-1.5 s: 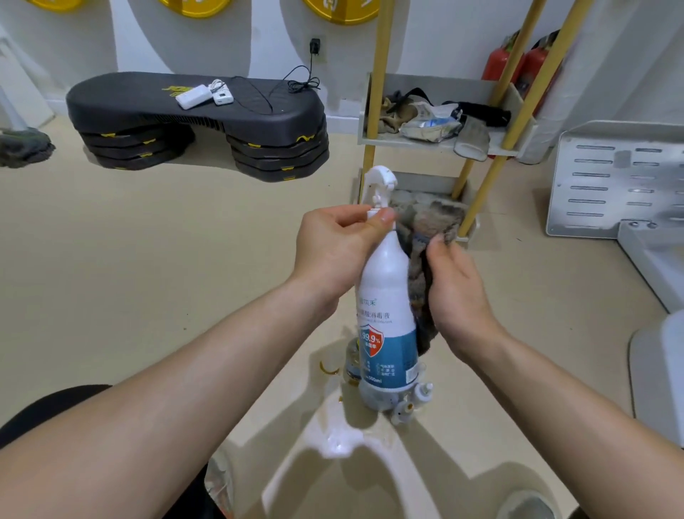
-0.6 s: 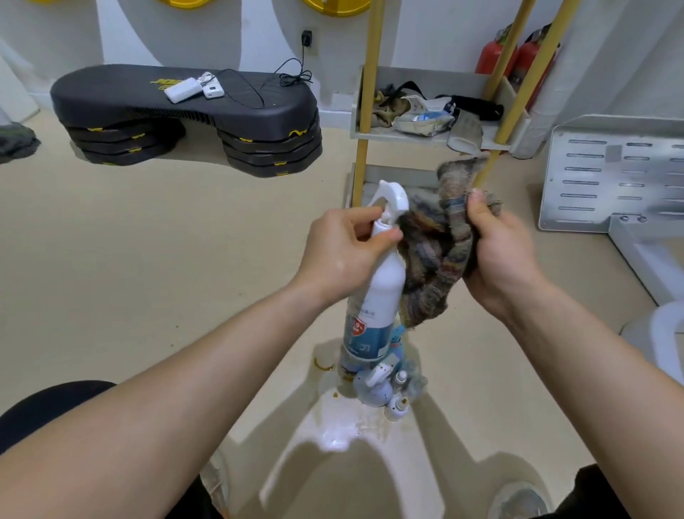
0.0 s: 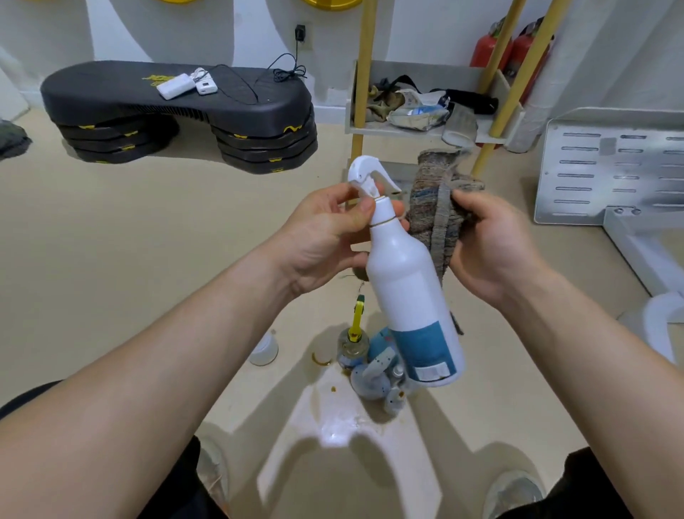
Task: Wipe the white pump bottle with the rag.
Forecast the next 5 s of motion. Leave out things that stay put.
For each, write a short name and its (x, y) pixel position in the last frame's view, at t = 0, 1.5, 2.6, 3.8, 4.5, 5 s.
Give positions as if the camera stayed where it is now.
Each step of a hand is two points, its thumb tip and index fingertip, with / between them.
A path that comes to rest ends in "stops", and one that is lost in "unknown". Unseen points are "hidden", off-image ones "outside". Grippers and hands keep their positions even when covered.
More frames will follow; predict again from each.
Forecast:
white pump bottle with teal label: (406, 284) (399, 301) (367, 290) (373, 314) (377, 306) (374, 303)
gray-brown striped rag: (436, 214) (444, 223) (415, 243) (429, 252) (434, 229) (396, 213)
left hand: (377, 203)/(388, 197) (393, 215)/(406, 213) (377, 239)/(377, 213) (390, 264)/(412, 246) (399, 234)/(406, 228) (392, 243)/(405, 235)
right hand: (452, 193)/(422, 193) (421, 205)/(449, 230) (420, 215)/(410, 219) (431, 213)/(411, 210) (432, 208)/(422, 207) (396, 222)/(390, 191)

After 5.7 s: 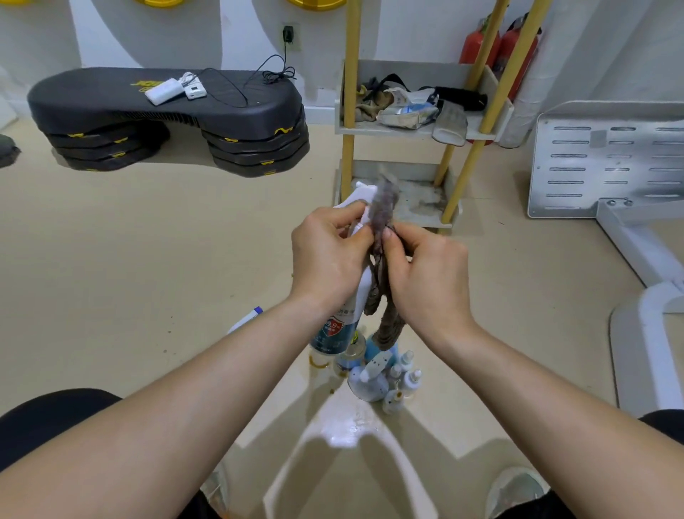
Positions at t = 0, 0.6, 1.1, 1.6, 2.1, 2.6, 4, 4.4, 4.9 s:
white pump bottle with teal label: (353, 294) (330, 344) (390, 287) (399, 274) (361, 251) (341, 195) (346, 205) (353, 201) (317, 192)
gray-brown striped rag: (382, 251) (389, 265) (426, 239) (444, 229) (356, 213) (343, 233) (357, 222) (345, 208) (317, 252)
left hand: (372, 221)/(374, 222) (374, 245)/(365, 264) (373, 235)/(381, 233) (389, 283)/(405, 256) (369, 238)/(371, 226) (336, 214)/(350, 203) (331, 173)/(340, 207) (347, 194)/(365, 211) (301, 160)/(327, 203)
right hand: (390, 228)/(378, 245) (402, 212)/(384, 239) (419, 187)/(418, 191) (449, 171)/(431, 183) (378, 237)/(368, 197) (343, 277)/(356, 217) (365, 239)/(379, 191) (353, 239)/(367, 180) (331, 283)/(327, 226)

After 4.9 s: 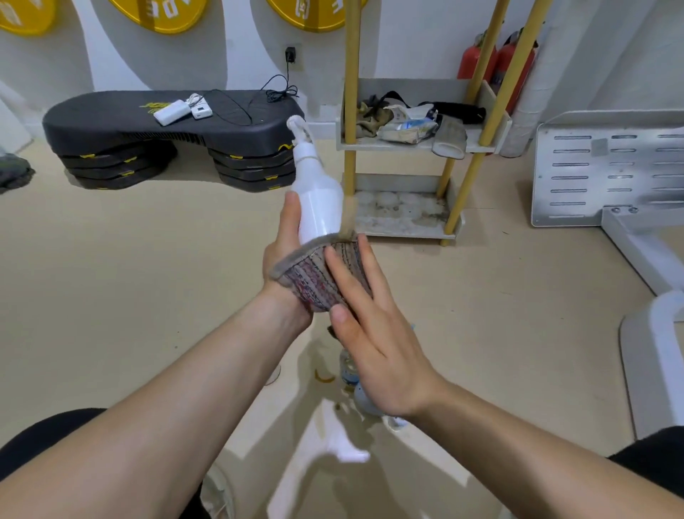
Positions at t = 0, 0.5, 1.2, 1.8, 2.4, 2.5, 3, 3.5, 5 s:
white pump bottle with teal label: (318, 212) (332, 224) (361, 259) (411, 268) (403, 250) (404, 253) (369, 249) (359, 244) (327, 220)
gray-brown striped rag: (318, 273) (361, 298) (368, 216) (436, 300) (429, 264) (425, 275) (389, 236) (373, 232) (384, 324)
left hand: (301, 183)/(328, 222) (300, 185)/(331, 220) (343, 226)/(361, 261) (390, 247)/(412, 272) (407, 269)/(377, 249) (410, 272)/(377, 254) (365, 228)/(373, 256) (356, 220)/(375, 235) (364, 230)/(319, 216)
right hand: (333, 303)/(328, 246) (365, 252)/(347, 233) (365, 237)/(385, 187) (445, 192)/(409, 218) (441, 188)/(413, 206) (438, 190)/(415, 208) (381, 247)/(401, 211) (369, 243)/(394, 197) (389, 273)/(380, 286)

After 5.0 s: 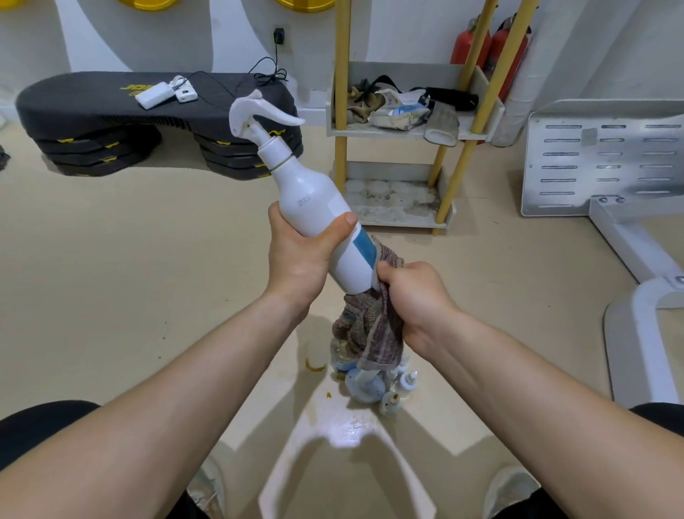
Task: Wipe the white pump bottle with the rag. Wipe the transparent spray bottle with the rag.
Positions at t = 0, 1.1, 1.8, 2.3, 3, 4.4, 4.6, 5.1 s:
white pump bottle with teal label: (315, 205) (344, 204) (326, 217) (282, 228) (227, 378) (247, 392) stops
gray-brown striped rag: (374, 312) (365, 221) (345, 233) (329, 358) (275, 428) (351, 359) (399, 351) (418, 327)
left hand: (353, 216)/(308, 202) (326, 191)/(359, 213) (300, 195)/(336, 220) (318, 230)/(286, 235) (256, 393)/(231, 374) (343, 349)/(356, 334) (367, 333)/(385, 337) (359, 321)/(344, 335)
right hand: (379, 261)/(370, 274) (359, 225)/(379, 197) (344, 237)/(357, 205) (325, 289)/(309, 311) (271, 404)/(259, 411) (350, 364)/(347, 324) (400, 354)/(399, 319) (419, 318)/(419, 304)

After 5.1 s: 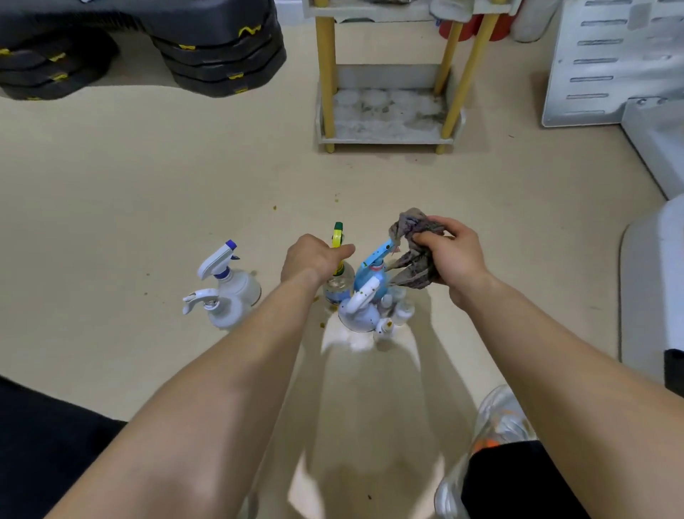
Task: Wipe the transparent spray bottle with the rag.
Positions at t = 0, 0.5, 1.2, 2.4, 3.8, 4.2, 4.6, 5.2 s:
gray-brown striped rag: (415, 248) (403, 232) (318, 153) (349, 155) (375, 118) (357, 155) (375, 121) (362, 128)
transparent spray bottle with yellow-green trigger: (338, 276) (326, 272) hidden hidden hidden (238, 4) hidden hidden
left hand: (348, 245)/(331, 260) (329, 252)/(316, 255) (314, 96)/(272, 144) (329, 27)/(300, 56) (354, 5)/(333, 44) outside/(291, 15) (302, 10)/(302, 21) (303, 37)/(306, 49)
right hand: (416, 238)/(416, 222) (403, 221)/(404, 205) (314, 167)/(317, 100) (356, 129)/(354, 162) (344, 108)/(358, 91) (349, 114)/(342, 148) (359, 118)/(342, 147) (350, 134)/(347, 135)

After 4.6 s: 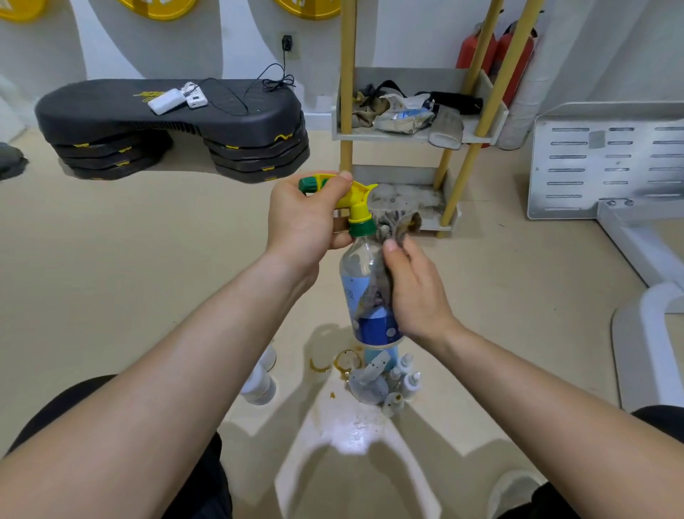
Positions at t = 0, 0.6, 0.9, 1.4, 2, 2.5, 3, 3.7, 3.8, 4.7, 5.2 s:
gray-brown striped rag: (393, 241) (384, 244) (400, 291) (403, 279) (383, 261) (379, 241) (392, 280) (390, 304) (381, 299) (401, 245) (357, 234)
transparent spray bottle with yellow-green trigger: (368, 273) (369, 284) (363, 276) (357, 262) (349, 262) (350, 269) (351, 260) (351, 246) (344, 246) (355, 253) (331, 239)
left hand: (348, 177)/(348, 184) (347, 190)/(349, 198) (322, 187)/(324, 193) (320, 145)/(329, 170) (330, 195)/(341, 199) (349, 205)/(339, 218) (346, 190)/(363, 203) (343, 179)/(352, 188) (330, 176)/(338, 187) (342, 188)/(352, 204) (321, 177)/(331, 191)
right hand: (382, 239)/(368, 256) (376, 250)/(372, 246) (388, 251)/(371, 273) (357, 286)/(356, 260) (376, 226)/(352, 234) (350, 252)/(357, 243) (373, 214)/(349, 216) (383, 234)/(347, 255) (379, 237)/(348, 269) (403, 208)/(377, 201) (354, 259)/(354, 210)

